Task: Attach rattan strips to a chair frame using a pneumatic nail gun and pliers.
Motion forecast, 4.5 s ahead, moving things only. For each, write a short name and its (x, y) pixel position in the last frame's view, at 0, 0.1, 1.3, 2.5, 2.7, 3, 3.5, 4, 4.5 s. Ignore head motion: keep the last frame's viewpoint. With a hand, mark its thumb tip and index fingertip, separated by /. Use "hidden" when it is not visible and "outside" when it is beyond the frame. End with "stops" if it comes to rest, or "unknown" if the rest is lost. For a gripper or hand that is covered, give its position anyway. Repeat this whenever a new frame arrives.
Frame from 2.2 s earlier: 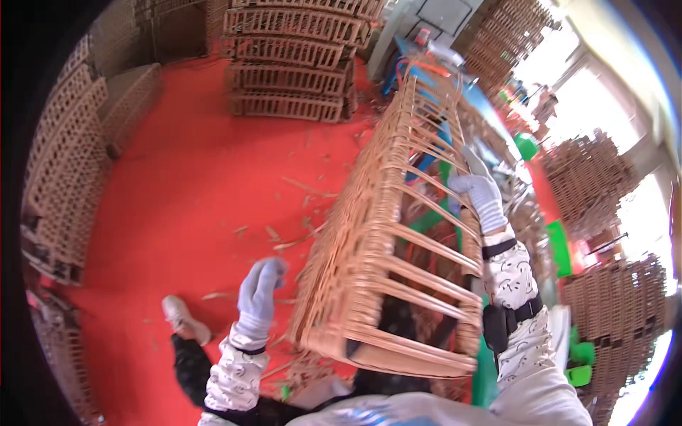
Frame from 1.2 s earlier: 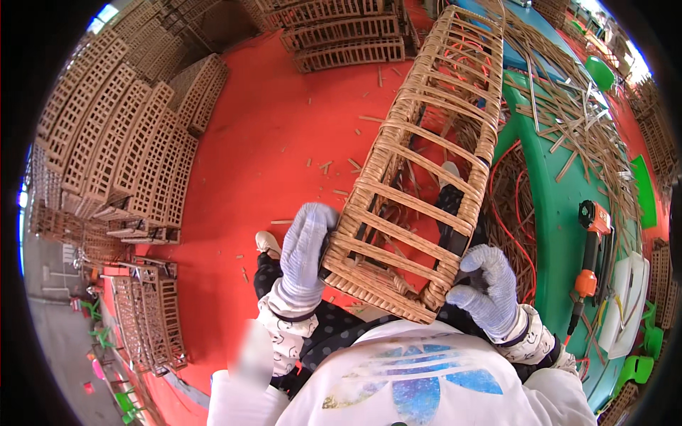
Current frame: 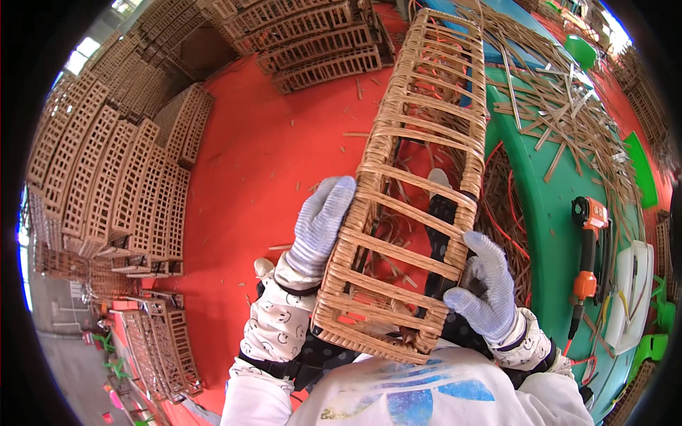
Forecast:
woven rattan chair frame: (410, 192) (410, 190) (352, 167) (334, 162) (334, 164) (342, 165) (354, 169) (389, 176) (357, 169)
left hand: (345, 189)/(357, 188) (342, 195)/(354, 199) (304, 166)/(295, 135) (269, 170)/(267, 140) (273, 172)/(270, 140) (295, 168)/(284, 140) (321, 177)/(297, 140) (351, 178)/(326, 146) (315, 175)/(297, 145)
right hand: (445, 299)/(470, 236) (443, 301)/(468, 238) (402, 302)/(413, 245) (416, 258)/(417, 239) (416, 258)/(417, 240) (416, 261)/(416, 246) (418, 268)/(417, 255) (435, 279)/(434, 267) (435, 280)/(433, 270)

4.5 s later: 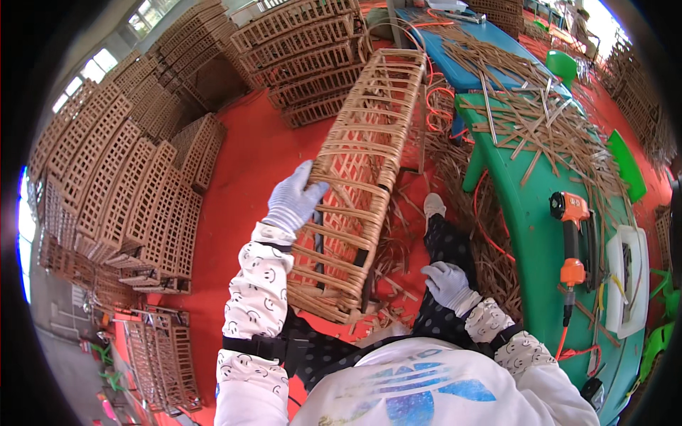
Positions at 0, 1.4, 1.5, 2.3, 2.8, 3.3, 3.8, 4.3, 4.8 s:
woven rattan chair frame: (357, 181) (348, 171) (337, 184) (286, 189) (276, 183) (271, 275) (249, 272) (249, 269) (320, 263)
left hand: (324, 185)/(310, 162) (310, 170)/(305, 136) (267, 191)/(264, 154) (188, 269)/(174, 252) (206, 243)/(212, 243) (175, 257)/(186, 253) (208, 254)/(204, 247) (248, 225)/(237, 215) (253, 219)/(251, 209)
right hand: (429, 282)/(426, 272) (428, 276)/(426, 270) (429, 274)/(428, 267) (398, 134)/(412, 131) (285, 187)/(294, 171) (288, 281)/(300, 253) (362, 321)/(384, 310) (377, 299)/(387, 314) (477, 340)/(473, 352)

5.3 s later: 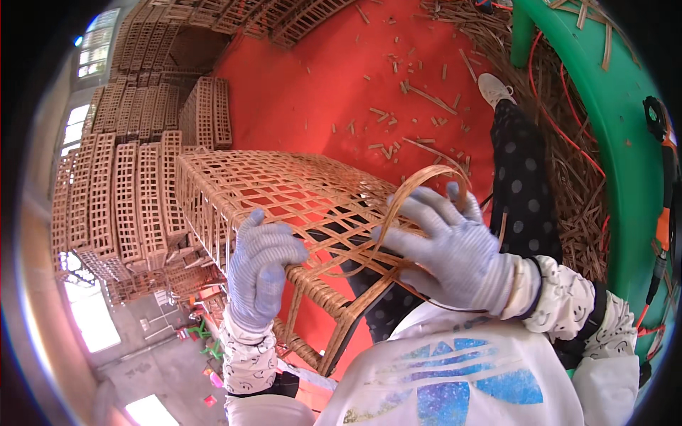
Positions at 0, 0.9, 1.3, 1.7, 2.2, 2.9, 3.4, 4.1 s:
woven rattan chair frame: (304, 229) (317, 227) (307, 213) (303, 209) (334, 234) (327, 223) (321, 224) (322, 226)
left hand: (284, 261)/(301, 254) (369, 327)/(377, 319) (369, 331)/(386, 324) (369, 331)/(387, 322) (388, 337)/(406, 326) (388, 346)/(406, 337) (385, 340)/(405, 329) (383, 334)/(406, 325)
right hand: (412, 270)/(386, 230) (418, 379)/(411, 365) (420, 275)/(423, 268) (422, 357)/(418, 339) (519, 390)/(521, 388) (433, 344)/(434, 336) (435, 245)/(445, 233) (449, 269)/(461, 252)

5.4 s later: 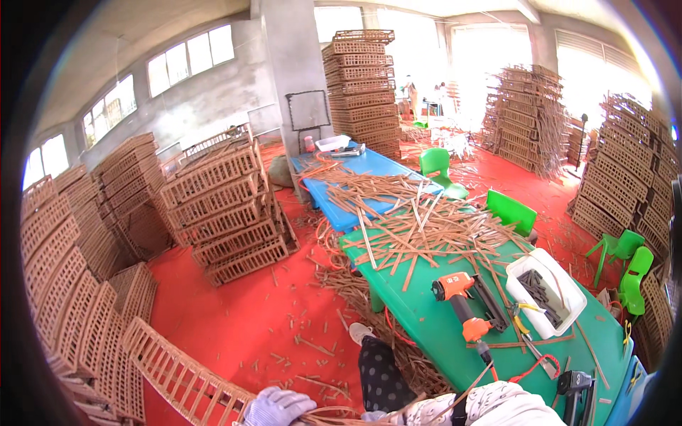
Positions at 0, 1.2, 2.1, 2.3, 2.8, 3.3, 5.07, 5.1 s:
woven rattan chair frame: (202, 383) (186, 391) (182, 398) (175, 392) (139, 374) (146, 410) (185, 409) (188, 408)
left hand: (305, 424)/(310, 408) (220, 396)/(216, 386) (184, 390)/(159, 378) (176, 372)/(161, 355) (162, 392)/(142, 375) (201, 418)/(193, 410) (218, 383)/(215, 375) (217, 384)/(216, 378)
right hand: (340, 416)/(342, 410) (295, 398)/(272, 368) (186, 374)/(178, 367) (174, 387)/(167, 379) (155, 387)/(129, 335) (138, 369)/(141, 359) (245, 345)/(251, 346) (255, 343)/(256, 343)

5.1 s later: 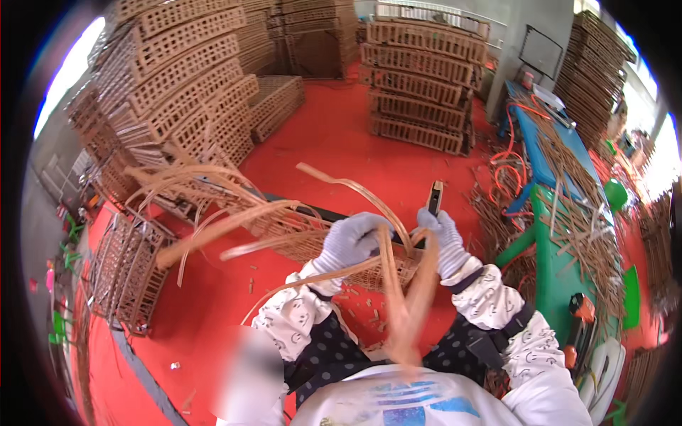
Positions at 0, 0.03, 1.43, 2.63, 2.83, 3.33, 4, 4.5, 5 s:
woven rattan chair frame: (298, 234) (304, 236) (374, 264) (414, 273) (411, 277) (426, 254) (409, 261) (400, 272) (402, 289)
left hand: (381, 234)/(382, 223) (379, 234)/(381, 226) (455, 305)/(467, 284) (416, 294)/(407, 286) (471, 301)/(473, 273) (488, 262)/(463, 239) (494, 299)/(471, 274) (500, 318)/(467, 303) (488, 326)/(466, 314)
right hand: (423, 212)/(423, 215) (436, 217)/(432, 217) (468, 309)/(478, 300) (506, 277)/(498, 272) (517, 262)/(497, 267) (539, 221)/(524, 224) (557, 268)/(545, 281) (538, 246)/(526, 255) (531, 238)/(516, 244)

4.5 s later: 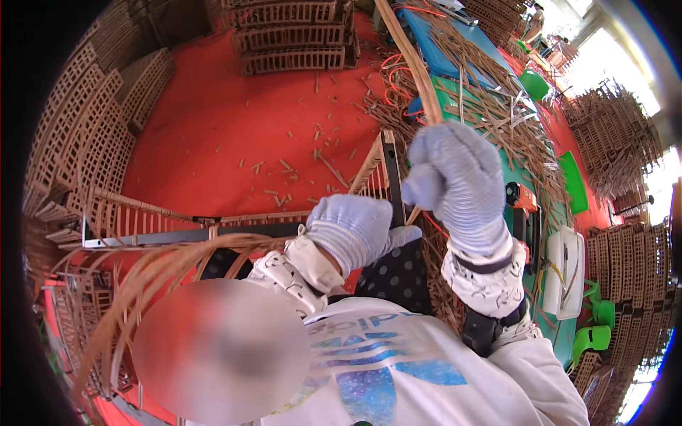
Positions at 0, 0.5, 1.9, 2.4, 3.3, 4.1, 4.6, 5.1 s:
woven rattan chair frame: (256, 224) (266, 243) (259, 243) (287, 239) (299, 228) (273, 244) (272, 251) (274, 251)
orange pneumatic nail gun: (522, 218) (522, 218) (522, 218) (522, 218) (520, 222) (501, 261) (494, 264) (479, 257)
left hand: (416, 237)/(368, 228) (402, 251)/(371, 241) (408, 240)/(364, 241) (414, 188)/(393, 197) (413, 216)/(398, 227) (419, 200)/(398, 215) (420, 206)/(398, 219) (420, 206)/(398, 219)
right hand: (436, 136)/(421, 152) (426, 128)/(406, 140) (384, 126)/(374, 143) (382, 129)/(375, 144) (505, 223)/(534, 216) (501, 304)/(501, 297) (487, 302)/(480, 301) (481, 307)/(476, 279)

